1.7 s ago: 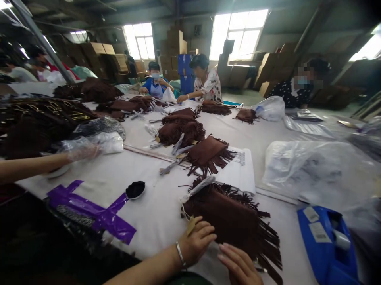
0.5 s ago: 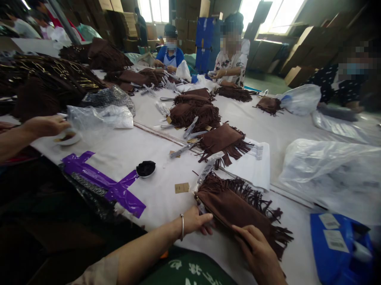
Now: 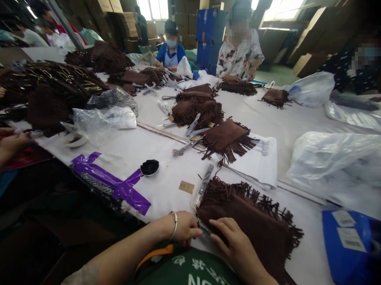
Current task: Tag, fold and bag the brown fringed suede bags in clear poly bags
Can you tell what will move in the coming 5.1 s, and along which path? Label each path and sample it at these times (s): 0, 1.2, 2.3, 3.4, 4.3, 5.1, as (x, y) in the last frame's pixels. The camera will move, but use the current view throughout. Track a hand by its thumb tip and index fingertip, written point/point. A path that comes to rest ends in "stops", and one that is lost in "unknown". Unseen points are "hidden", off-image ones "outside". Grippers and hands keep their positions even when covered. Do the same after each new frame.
brown fringed suede bag: (247, 222) (252, 224) (255, 230) (260, 226) (253, 224) (253, 221)
left hand: (202, 227)/(195, 237) (214, 178)/(211, 171) (187, 207)/(185, 205) (211, 213)/(209, 219) (216, 196)/(217, 180) (230, 181)/(235, 176)
right hand: (217, 237)/(212, 225) (234, 226)/(236, 220) (231, 227)/(217, 209) (216, 236)/(213, 203) (226, 227)/(213, 212) (225, 226)/(213, 210)

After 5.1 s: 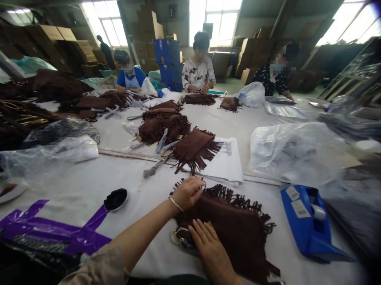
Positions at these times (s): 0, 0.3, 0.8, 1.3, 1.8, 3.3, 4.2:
brown fringed suede bag: (226, 226) (226, 227) (225, 220) (220, 220) (231, 223) (214, 225) (227, 238)
left hand: (200, 191)/(204, 185) (215, 186)/(220, 183) (217, 242)/(227, 231) (249, 270)/(265, 256) (247, 265)/(273, 259) outside/(265, 279) (169, 235)/(171, 228)
right hand: (204, 241)/(190, 228) (196, 242)/(190, 227) (217, 264)/(208, 246) outside unknown

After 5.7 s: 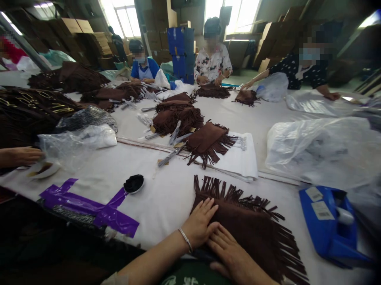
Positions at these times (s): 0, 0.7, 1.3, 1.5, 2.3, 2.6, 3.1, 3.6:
brown fringed suede bag: (244, 230) (240, 224) (248, 227) (246, 225) (234, 224) (231, 212) (233, 216) (231, 232)
left hand: (216, 223)/(219, 207) (261, 273)/(278, 263) (269, 280)/(285, 276) (237, 225)/(244, 220) (205, 182)/(207, 192) (225, 180)/(226, 192) (227, 234)/(237, 213) (228, 251)/(232, 235)
right hand: (216, 261)/(203, 236) outside/(278, 279) (327, 244)/(290, 215) (265, 236)/(261, 212) (272, 205)/(259, 212) (248, 187)/(239, 194) (241, 231)/(233, 204) (249, 215)/(243, 199)

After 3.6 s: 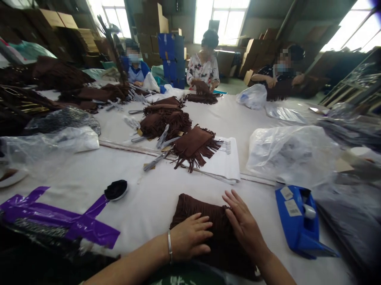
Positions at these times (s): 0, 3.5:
left hand: (210, 253)/(214, 237) (240, 189)/(239, 187)
right hand: (230, 216)/(225, 201) (242, 216)/(242, 199)

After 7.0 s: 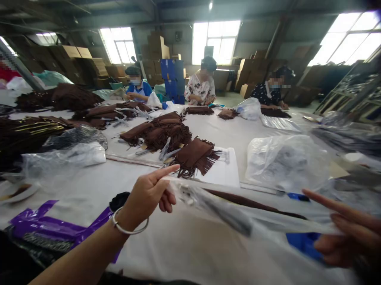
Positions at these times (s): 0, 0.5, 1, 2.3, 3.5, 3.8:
brown fringed suede bag: (244, 212) (215, 216) hidden (211, 209) stops
clear poly bag: (244, 226) (219, 240) (216, 234) (211, 228) stops
left hand: (171, 183)/(176, 170) (174, 264)/(183, 252) (173, 256)/(181, 238) (170, 244)/(173, 233) outside/(234, 268) (227, 280)/(226, 263)

